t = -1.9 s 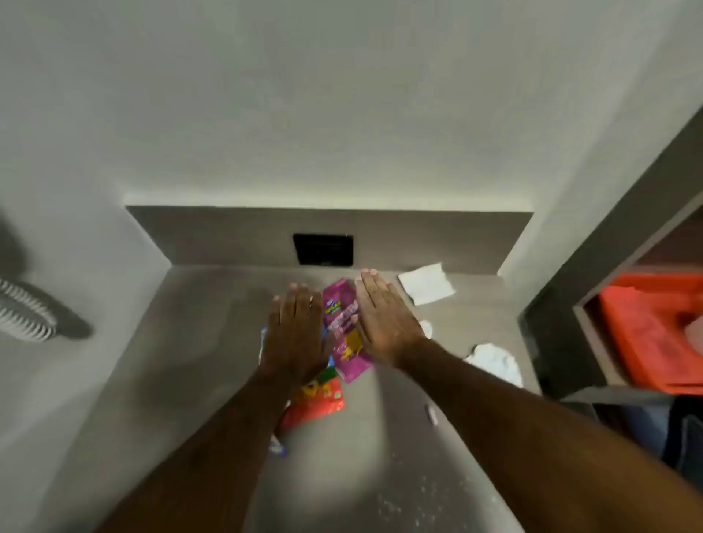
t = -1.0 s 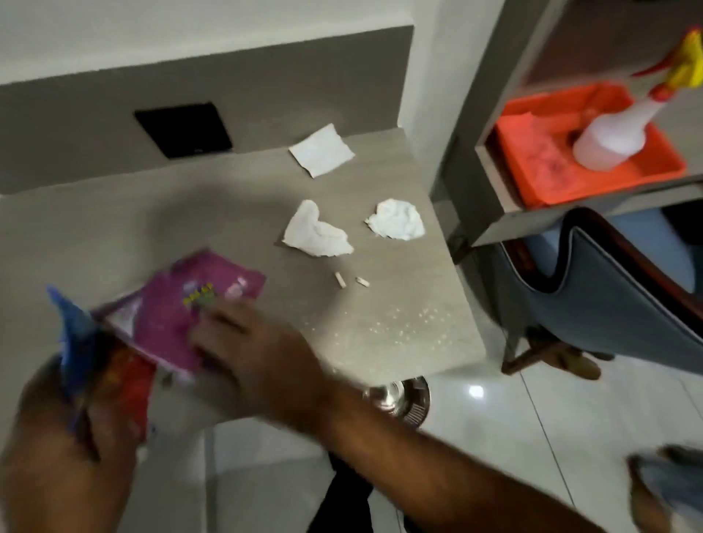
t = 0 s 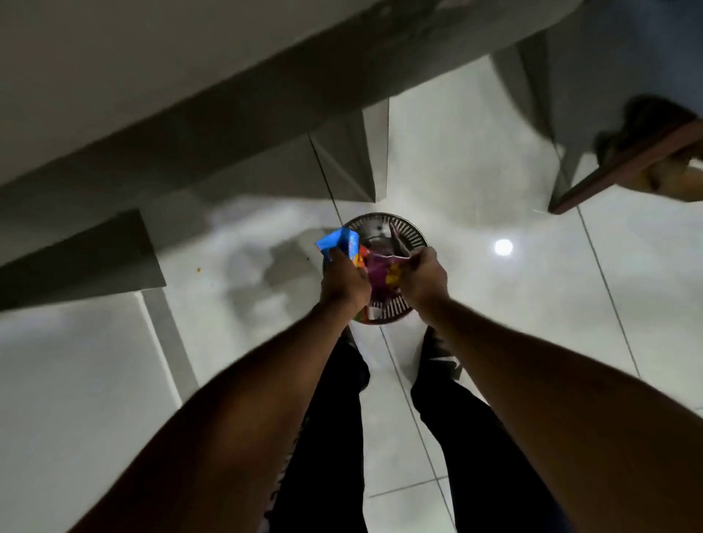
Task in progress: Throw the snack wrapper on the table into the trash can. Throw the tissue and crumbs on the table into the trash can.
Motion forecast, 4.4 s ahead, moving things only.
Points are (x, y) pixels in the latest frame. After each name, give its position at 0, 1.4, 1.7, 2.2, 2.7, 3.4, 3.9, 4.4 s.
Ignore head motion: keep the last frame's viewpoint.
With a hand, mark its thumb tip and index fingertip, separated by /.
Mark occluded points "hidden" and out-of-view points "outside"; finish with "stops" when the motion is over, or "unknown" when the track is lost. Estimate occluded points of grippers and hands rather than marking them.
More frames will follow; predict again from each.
blue and red snack wrappers: (344, 246) hidden hidden (373, 273) stops
crumpled white tissue: hidden outside outside hidden (348, 288) hidden hidden hidden
round crumpled white tissue: hidden outside outside hidden (417, 292) hidden hidden hidden

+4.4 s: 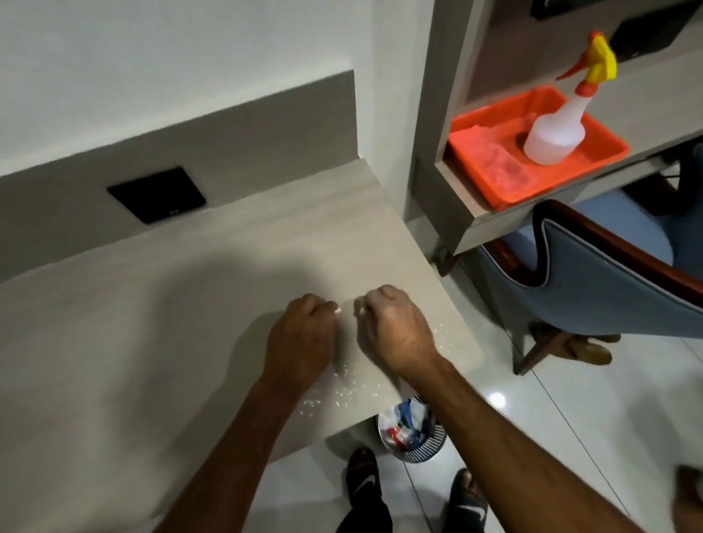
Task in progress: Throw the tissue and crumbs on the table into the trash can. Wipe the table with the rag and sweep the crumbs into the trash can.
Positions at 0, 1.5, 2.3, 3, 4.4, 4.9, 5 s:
pink-orange rag: (491, 160) hidden (484, 140) (489, 125) (479, 438) (560, 389) (531, 297)
metal mesh trash can: (412, 430) (412, 430) (412, 430) (412, 430) (415, 415) (419, 464) (426, 465)
left hand: (321, 321)/(329, 318) (485, 419)/(484, 387) (413, 233)/(378, 198) (410, 229)/(376, 196) (404, 446)/(404, 441) (406, 484)/(409, 478) (416, 470)/(417, 477)
right hand: (364, 308)/(362, 308) (485, 422)/(477, 410) (501, 154)/(501, 155) (500, 143)/(509, 140) (486, 438)/(486, 448) (554, 391)/(573, 384) (527, 342)/(551, 318)

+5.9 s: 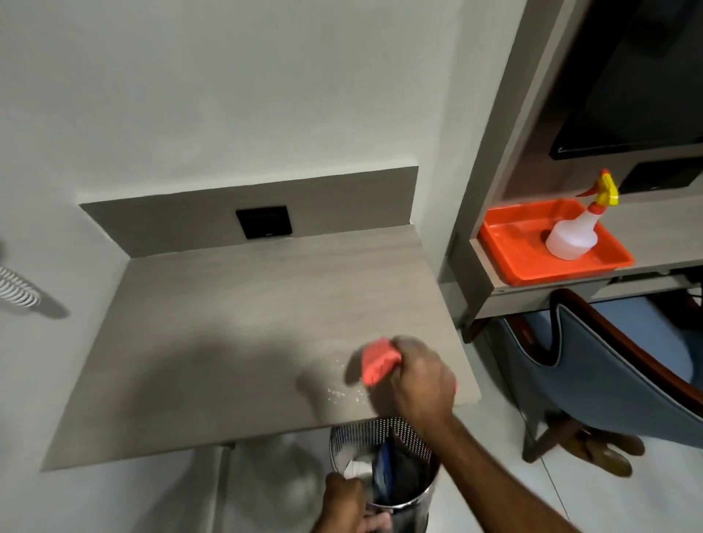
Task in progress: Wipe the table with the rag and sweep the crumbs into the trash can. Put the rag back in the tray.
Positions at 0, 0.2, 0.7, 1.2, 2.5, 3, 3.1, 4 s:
pink-orange rag: (387, 363) (374, 328) (407, 460) (428, 411) (444, 482) (525, 458) (552, 435) (549, 224)
metal mesh trash can: (384, 467) (376, 471) (359, 479) (390, 481) (419, 494) (459, 494) (459, 494) hidden
left hand: (360, 483)/(368, 468) (344, 471)/(344, 471) (339, 484)/(346, 484) (361, 494)/(367, 481) (406, 483)/(399, 493) (539, 462)/(522, 451) (558, 447)/(546, 438) (536, 202)/(541, 199)
right hand: (399, 368)/(390, 348) (365, 343)/(362, 313) (397, 521)/(373, 479) (422, 439)/(414, 427) (457, 511)/(455, 480) (493, 479)/(509, 459) (475, 470)/(543, 441) (563, 247)/(568, 232)

